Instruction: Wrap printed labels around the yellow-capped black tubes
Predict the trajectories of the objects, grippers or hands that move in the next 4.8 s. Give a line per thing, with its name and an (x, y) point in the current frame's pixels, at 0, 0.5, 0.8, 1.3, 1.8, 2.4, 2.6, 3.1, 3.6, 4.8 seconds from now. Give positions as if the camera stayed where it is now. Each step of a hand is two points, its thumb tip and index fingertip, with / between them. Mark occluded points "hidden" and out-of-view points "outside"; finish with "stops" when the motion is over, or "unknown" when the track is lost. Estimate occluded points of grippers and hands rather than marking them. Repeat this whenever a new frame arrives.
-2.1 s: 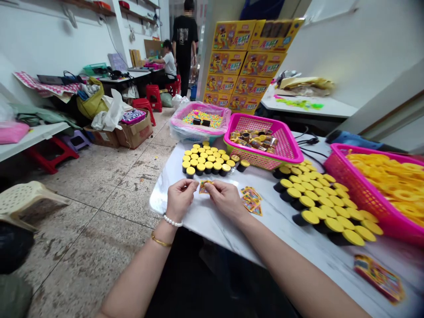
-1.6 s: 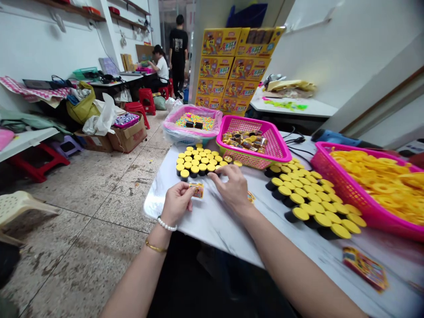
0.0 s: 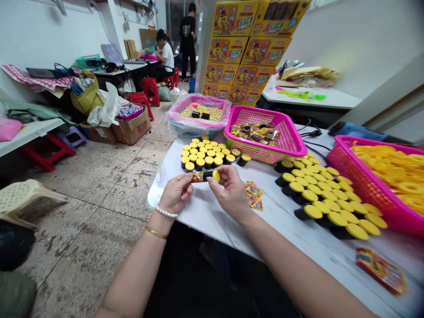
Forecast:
yellow-capped black tube: (211, 176) (208, 176) (201, 183) (203, 183) (202, 188) (226, 154) hidden hidden hidden hidden
printed label sleeve: (197, 177) (195, 173) (194, 181) (198, 183) (199, 187) (224, 153) hidden hidden hidden hidden
yellow-capped black tube: (244, 160) (244, 160) (244, 160) (244, 160) (244, 160) (244, 160) (244, 160) (241, 166) (225, 185) (225, 185)
printed label sleeve: hidden hidden hidden hidden hidden hidden hidden hidden (249, 200) (202, 192)
left hand: (196, 174)/(194, 178) (195, 173)/(190, 171) (204, 178)/(200, 177) (205, 180)/(203, 178) (201, 173)/(200, 180) (205, 177)/(203, 180) (209, 181)/(205, 182) (212, 185)/(208, 187) (212, 186)/(208, 188) (198, 184)/(196, 177)
right hand: (208, 179)/(214, 173) (206, 184)/(211, 172) (202, 186)/(199, 177) (205, 187)/(206, 182) (206, 190)/(203, 179) (226, 162)/(229, 151) (244, 154)/(247, 150) (241, 167)/(243, 163) (247, 194)/(248, 193) (203, 186)/(210, 198)

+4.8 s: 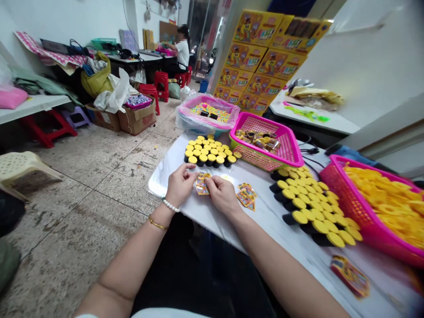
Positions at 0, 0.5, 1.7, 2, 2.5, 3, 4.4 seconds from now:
yellow-capped black tube: (225, 179) (225, 179) (225, 179) (225, 179) (225, 179) (215, 181) (205, 182)
left hand: (200, 175)/(198, 169) (201, 174)/(200, 176) (196, 181)/(190, 177) (203, 187)/(202, 185) (196, 177)/(194, 179) (199, 176)/(199, 177) (206, 176)/(205, 176)
right hand: (204, 177)/(208, 189) (207, 178)/(207, 180) (211, 178)/(213, 192) (207, 180)/(208, 194) (222, 176)/(222, 173) (218, 177)/(213, 176) (206, 184)/(208, 181)

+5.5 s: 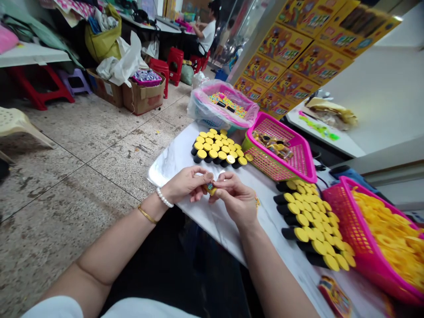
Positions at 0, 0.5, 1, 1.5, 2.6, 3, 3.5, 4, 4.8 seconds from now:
yellow-capped black tube: (210, 188) (211, 179) (213, 184) (214, 189) (213, 187) (208, 184) hidden hidden hidden
printed label sleeve: (207, 187) (206, 177) (207, 180) (210, 187) (208, 186) (206, 182) hidden hidden hidden
left hand: (217, 175)/(210, 182) (214, 173)/(209, 174) (218, 178)/(213, 179) (216, 175)/(208, 187) (216, 173)/(206, 187) (214, 168)/(206, 182) (212, 174)/(205, 179) (197, 183)/(195, 183) (194, 176)/(193, 174)
right hand: (213, 192)/(214, 187) (211, 184)/(216, 177) (218, 181)/(213, 173) (216, 190)/(217, 183) (217, 189)/(219, 187) (219, 187)/(222, 184) (257, 157)/(263, 155) (223, 173)/(220, 175) (212, 175)/(209, 172)

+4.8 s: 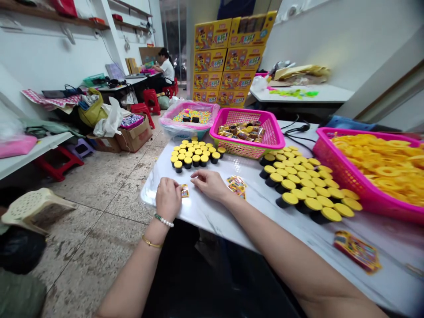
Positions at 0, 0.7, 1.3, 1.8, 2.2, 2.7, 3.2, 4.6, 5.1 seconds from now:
yellow-capped black tube: (215, 157) (215, 157) (215, 157) (215, 157) (215, 157) (215, 157) (215, 157) (195, 170) (192, 174)
printed label sleeve: (185, 190) (192, 176) (188, 174) (188, 173) (189, 176) (191, 177) (189, 174) (185, 173) (181, 174)
left hand: (179, 187)/(178, 185) (188, 172)/(187, 176) (179, 175)/(175, 175) (181, 175)/(181, 176) (181, 174)/(179, 175) (179, 173)/(178, 174) (188, 176)/(187, 175) (184, 172)/(182, 174) (185, 174)/(184, 170)
right hand: (192, 180)/(190, 179) (188, 176)/(193, 182) (190, 173)/(197, 181) (190, 176)/(192, 179) (192, 177)/(192, 180) (189, 175)/(194, 182) (190, 175)/(191, 182) (195, 171)/(197, 167) (191, 178)/(191, 169)

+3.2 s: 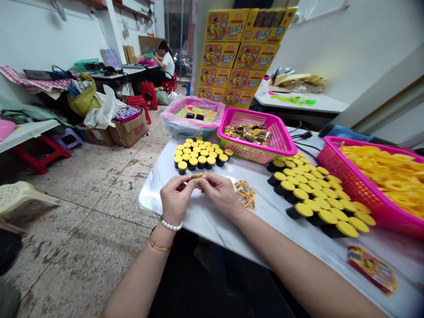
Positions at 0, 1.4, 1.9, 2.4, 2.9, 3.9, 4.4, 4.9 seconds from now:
yellow-capped black tube: (222, 160) (205, 173) (201, 177) (197, 181) (196, 179) (200, 180) hidden hidden
left hand: (197, 180)/(194, 178) (191, 175)/(188, 176) (195, 177)/(191, 172) (199, 180)/(197, 175) (196, 175)/(195, 173) (194, 174)/(194, 179) (198, 181)/(194, 188) (197, 178)/(196, 190)
right hand: (198, 178)/(198, 186) (205, 174)/(207, 169) (201, 182)/(200, 172) (201, 185)/(198, 177) (198, 183)/(198, 176) (203, 181)/(204, 168) (234, 185)/(237, 183) (224, 185)/(226, 188)

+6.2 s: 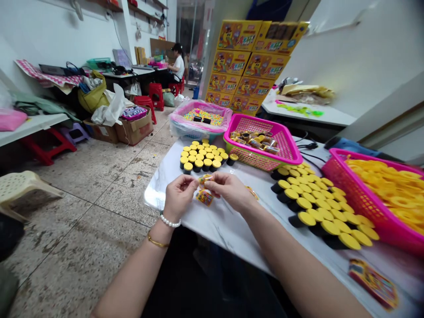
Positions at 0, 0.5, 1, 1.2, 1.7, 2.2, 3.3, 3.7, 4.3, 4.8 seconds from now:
yellow-capped black tube: (215, 165) (215, 165) (215, 165) (215, 165) (215, 165) (215, 165) (215, 165) (215, 165) (220, 164) (209, 172)
printed label sleeve: (204, 180) (201, 177) (203, 180) (202, 180) (203, 181) (202, 178) (203, 186) (203, 189) (197, 173) (196, 173)
left hand: (200, 181)/(199, 184) (200, 180)/(198, 179) (192, 175)/(194, 182) (196, 178)/(197, 182) (193, 174)/(194, 180) (199, 179)/(196, 181) unknown

